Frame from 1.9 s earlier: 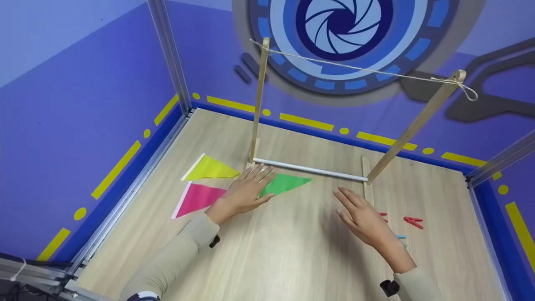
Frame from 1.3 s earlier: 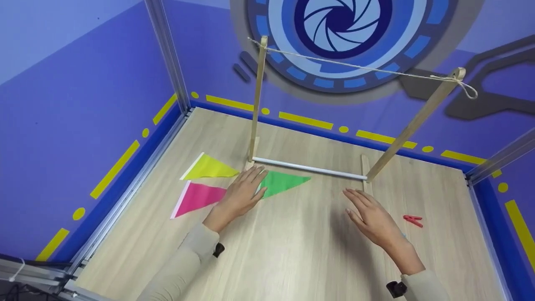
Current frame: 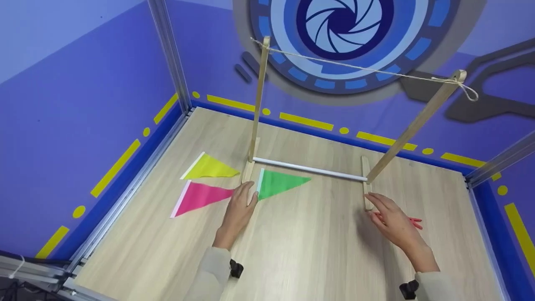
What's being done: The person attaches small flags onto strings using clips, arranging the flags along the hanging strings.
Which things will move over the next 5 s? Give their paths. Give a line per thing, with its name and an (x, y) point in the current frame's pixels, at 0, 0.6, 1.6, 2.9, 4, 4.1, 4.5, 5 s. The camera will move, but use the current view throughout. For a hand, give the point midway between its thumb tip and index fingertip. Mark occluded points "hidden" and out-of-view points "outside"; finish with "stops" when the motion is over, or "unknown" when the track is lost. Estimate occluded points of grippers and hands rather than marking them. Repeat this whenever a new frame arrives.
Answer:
right hand: (369, 207) (377, 208) (387, 217) (389, 222) (387, 221) stops

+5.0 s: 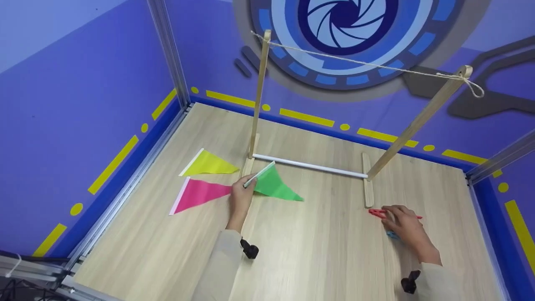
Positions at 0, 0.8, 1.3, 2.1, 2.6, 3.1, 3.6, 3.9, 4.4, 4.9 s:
green triangular flag: (272, 184) (272, 179) (271, 177) (275, 174) (278, 173) (282, 172) (285, 170) (288, 168) (292, 164) (297, 161)
red clothespin: (378, 213) (380, 211) (381, 211) (379, 201) (378, 195) (379, 189) (378, 183) (378, 178) (380, 173) (384, 166)
left hand: (260, 179) (262, 172) (262, 170) (266, 168) (270, 167) (274, 165) (277, 162) (281, 158) (286, 153) (293, 150)
right hand: (385, 216) (385, 216) (387, 215) (384, 205) (384, 198) (384, 193) (385, 188) (386, 184) (388, 178) (392, 173)

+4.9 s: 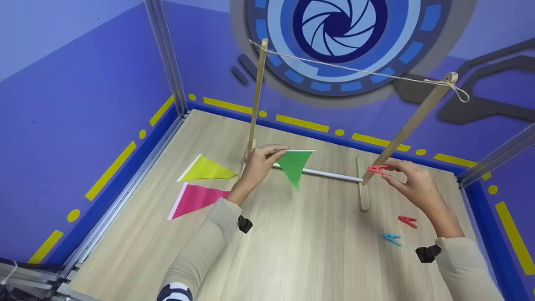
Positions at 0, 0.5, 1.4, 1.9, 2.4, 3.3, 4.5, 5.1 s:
green triangular flag: (293, 165) (299, 161) (311, 151) (320, 151) (330, 148) (345, 135) (377, 112) (388, 108)
red clothespin: (378, 169) (383, 162) (393, 145) (396, 132) (402, 124) (418, 100) (437, 77) (433, 78)
left hand: (290, 154) (295, 148) (309, 138) (320, 136) (334, 134) (347, 118) (380, 92) (390, 85)
right hand: (386, 175) (390, 169) (401, 152) (404, 141) (412, 132) (428, 107) (451, 79) (447, 79)

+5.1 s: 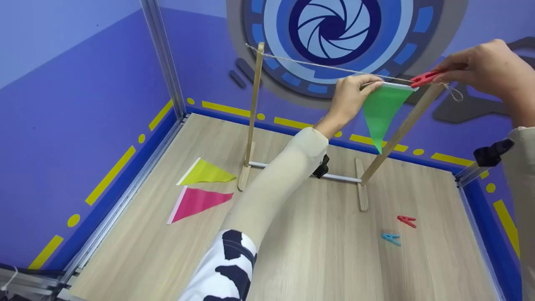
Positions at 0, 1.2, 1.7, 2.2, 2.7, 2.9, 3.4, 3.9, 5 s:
green triangular flag: (384, 109) (400, 107) stops
red clothespin: (426, 79) (420, 81) (419, 80) (417, 79) (416, 79) (416, 80) (414, 86) stops
left hand: (385, 86) (404, 84) (404, 83) (404, 83) (400, 86) (391, 83) (364, 86) (349, 99) (288, 145)
right hand: (441, 80) (432, 81) (429, 81) (427, 82) (424, 80) (426, 80) (434, 86) (432, 100) (417, 158)

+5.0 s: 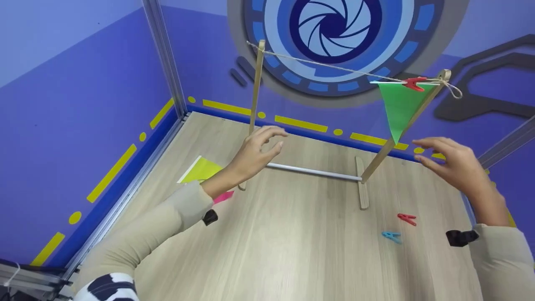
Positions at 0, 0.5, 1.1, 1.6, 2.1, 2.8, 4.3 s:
left hand: (289, 142) (271, 155) (250, 158) (225, 154) (197, 161) (178, 193) (183, 207)
right hand: (418, 156) (411, 172) (407, 184) (403, 201) (403, 214) (402, 231) (396, 239)

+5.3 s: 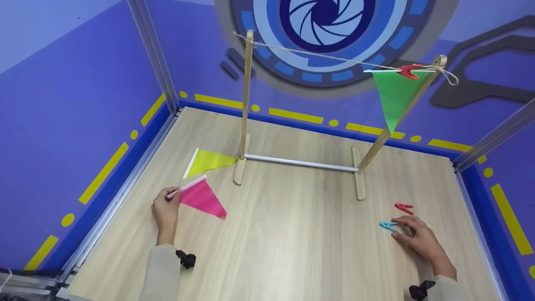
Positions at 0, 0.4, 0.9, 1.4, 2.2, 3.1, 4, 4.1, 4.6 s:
blue clothespin: (389, 226) (389, 225) (388, 226) (388, 226) (388, 225) (392, 225) (395, 214) (394, 213) (391, 207)
left hand: (183, 192) (184, 191) (187, 191) (187, 191) (189, 187) (190, 187) (195, 186) stops

